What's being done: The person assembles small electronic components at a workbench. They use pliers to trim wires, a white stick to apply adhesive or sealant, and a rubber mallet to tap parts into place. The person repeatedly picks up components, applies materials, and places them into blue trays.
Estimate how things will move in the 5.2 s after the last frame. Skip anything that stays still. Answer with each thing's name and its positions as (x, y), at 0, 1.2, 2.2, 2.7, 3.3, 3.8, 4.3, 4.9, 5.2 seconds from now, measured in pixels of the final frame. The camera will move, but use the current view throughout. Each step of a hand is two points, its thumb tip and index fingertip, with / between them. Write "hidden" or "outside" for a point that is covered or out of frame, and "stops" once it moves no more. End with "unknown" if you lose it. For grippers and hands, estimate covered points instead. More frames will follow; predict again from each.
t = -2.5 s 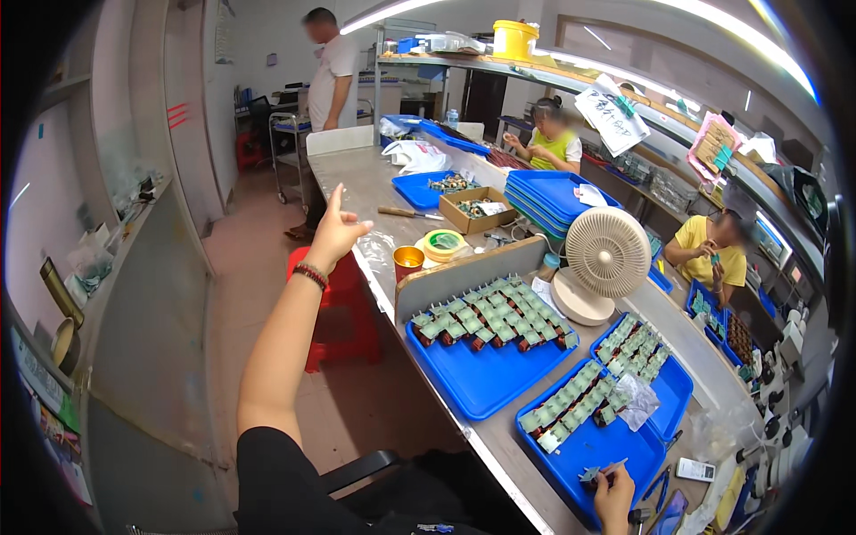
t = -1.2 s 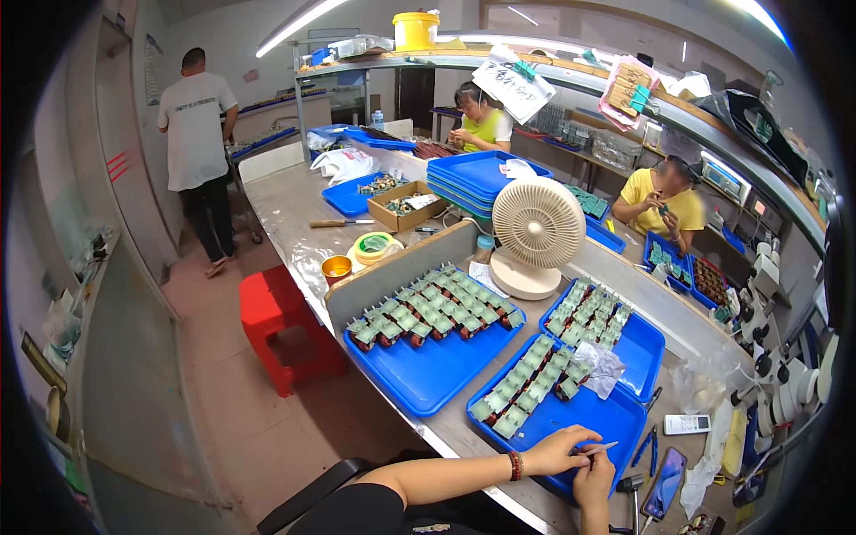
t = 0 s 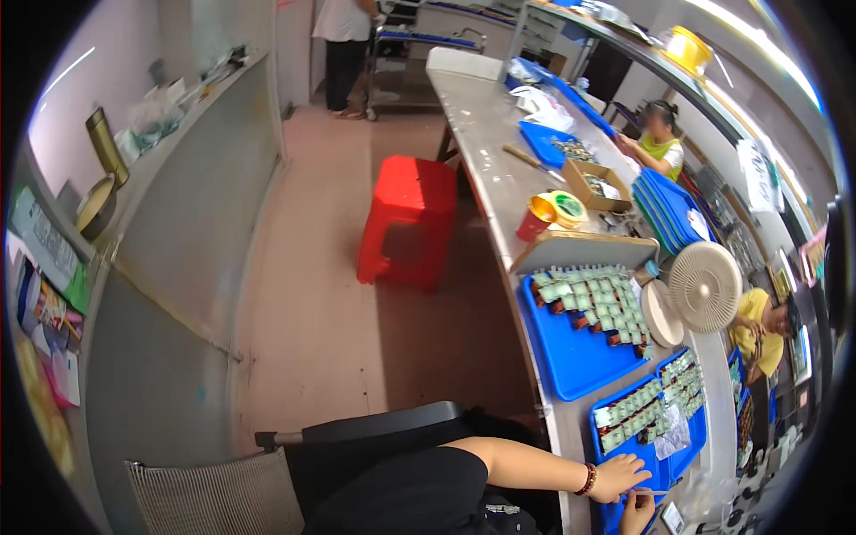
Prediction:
white stick: (651, 494) (669, 488) (665, 488) (649, 491) (633, 487) (634, 498) (620, 497) (629, 490) (634, 487)
copper coil with green base: hidden hidden hidden (621, 495) (606, 483) (612, 485) (610, 481) (622, 482) (620, 484)
left hand: (612, 500)/(647, 475) (608, 500)/(649, 464) (597, 507)/(641, 474) (571, 504)/(612, 475) (604, 479)/(627, 464) (598, 490)/(626, 474) (597, 484)/(625, 473) (630, 495)/(641, 490) (633, 491)/(635, 488)
right hand: (630, 491)/(631, 493) (656, 482)/(659, 479) (649, 485)/(651, 482) (632, 488)/(634, 489) (615, 488)/(614, 487) (623, 495)/(623, 493) (614, 493)/(615, 492) (611, 486)/(615, 484) (610, 492)/(621, 488)

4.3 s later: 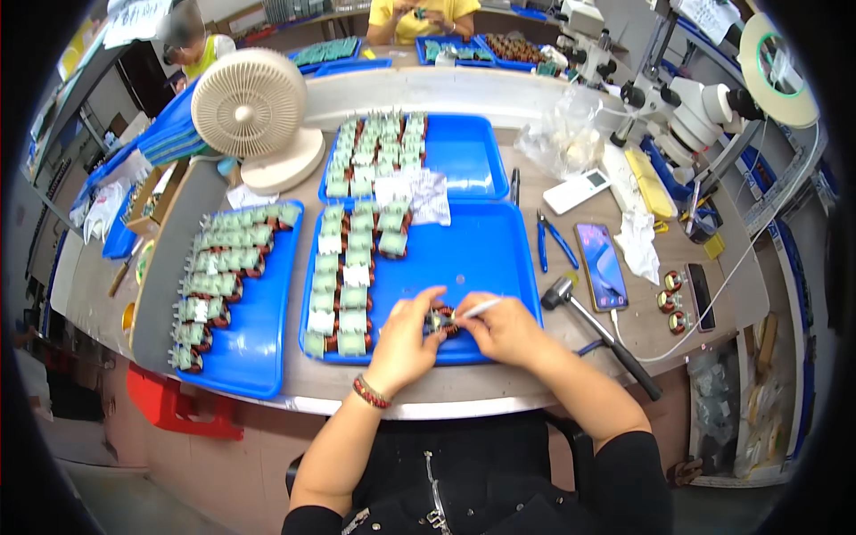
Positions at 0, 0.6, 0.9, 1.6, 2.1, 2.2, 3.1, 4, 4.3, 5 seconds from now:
white stick: (475, 310) (465, 300) (465, 289) (479, 294) (470, 293) (471, 292) (470, 289) (493, 283) (471, 294) (498, 307)
rubber mallet: (603, 334) (603, 334) (603, 334) (613, 302) (588, 298) (622, 284) (601, 325) stops
copper coil with green base: (440, 321) (444, 311) (447, 314) (454, 319) (459, 323) (458, 324) hidden (447, 316) (431, 307) (457, 303)
left hand: (440, 334)/(442, 292) (466, 315)/(466, 296) (467, 301)/(463, 297) (473, 303)/(470, 301) (466, 302)/(460, 299) (466, 301)/(460, 299) (468, 300)/(461, 300) (448, 329)/(447, 285) (432, 337)/(429, 223) (454, 333)/(429, 259)
right hand: (461, 321)/(462, 316) (452, 317)/(454, 307) (458, 323)/(463, 302) (607, 300)/(610, 305) (560, 293)/(556, 265) (568, 286)/(564, 256) (582, 305)/(584, 290) (501, 246)/(488, 249) (458, 327)/(438, 276) (463, 321)/(461, 280)

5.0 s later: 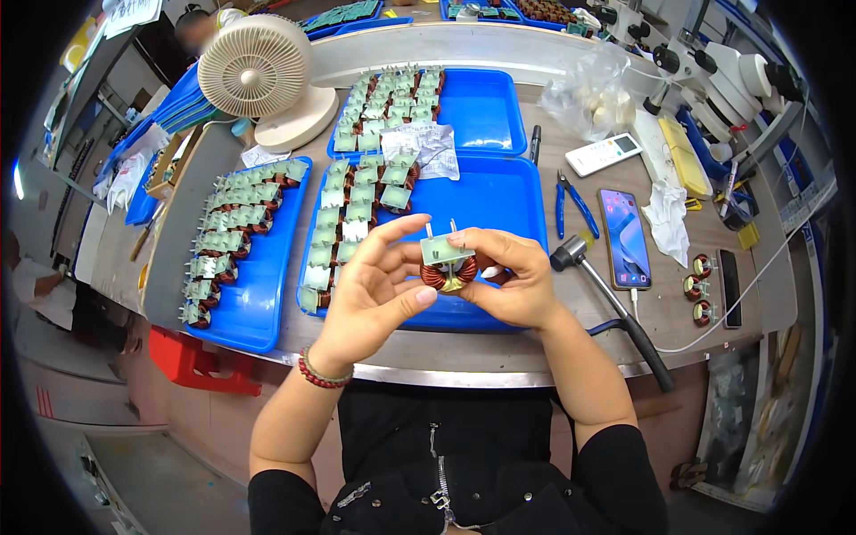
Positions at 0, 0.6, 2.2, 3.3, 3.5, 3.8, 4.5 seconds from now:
white stick: (494, 272) (488, 275) (471, 285) (490, 251) (493, 257) (497, 261) (505, 261)
copper coil with green base: (447, 263) (448, 250) (431, 266) hidden hidden hidden (391, 211)
copper coil with green base: (294, 171) (294, 171) (294, 171) (294, 171) (294, 171) (294, 171) (349, 208)
left hand: (439, 297)/(420, 214) (453, 269)/(434, 217) (430, 275)/(425, 225) (416, 216)/(439, 195) (410, 223)/(406, 220) (407, 232)/(428, 207) (296, 175)/(301, 166)
right hand: (456, 284)/(449, 238) (450, 281)/(454, 227) (442, 286)/(441, 252) (467, 251)/(467, 231) (464, 254)/(465, 235) (469, 256)/(470, 236) (477, 258)/(479, 236)

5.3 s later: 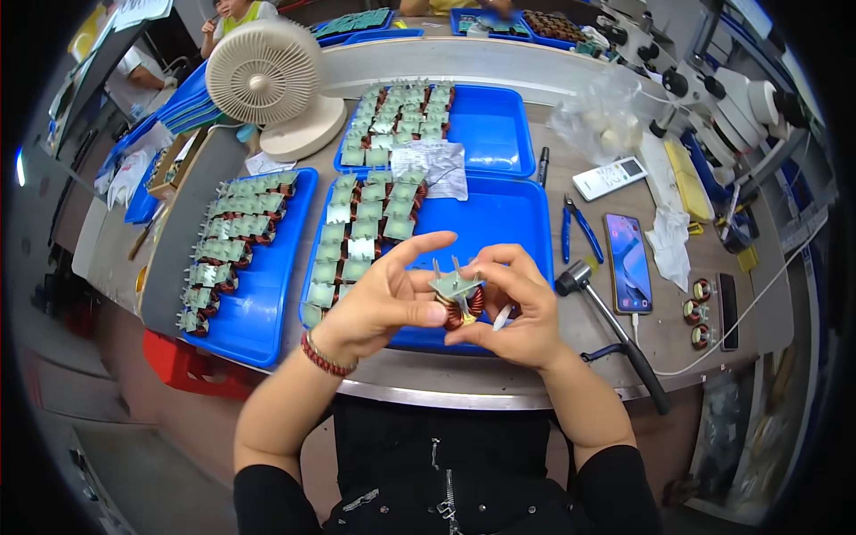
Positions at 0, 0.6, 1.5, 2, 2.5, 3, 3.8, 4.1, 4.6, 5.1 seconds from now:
white stick: (503, 316) (510, 317) (512, 306) (509, 307) (519, 302) (469, 296) (619, 293) (653, 375) hidden hidden
rubber mallet: (617, 330) (617, 330) (617, 330) (617, 330) (617, 330) (617, 330) (635, 321) (660, 378) (409, 510) (433, 502)
copper coil with green base: (457, 297) (462, 299) (436, 288) (453, 298) (461, 304) (411, 310) (419, 415) (424, 426) (440, 393) (422, 423)
left hand: (447, 313)/(450, 239) (441, 304)/(432, 251) (411, 300)/(425, 227) (433, 319)/(439, 237) (456, 349)/(422, 247) (425, 331)/(417, 303) (417, 408)/(432, 404) (433, 424)/(430, 424) (452, 387)/(449, 394) (432, 419)/(430, 421)
right hand: (449, 341)/(464, 272) (456, 327)/(472, 274) (462, 315)/(497, 226) (458, 334)/(464, 268) (466, 349)/(467, 274) (437, 344)/(434, 299) (619, 304)/(626, 296) (656, 354)/(643, 358) (403, 511)/(396, 496) (421, 501)/(410, 484)

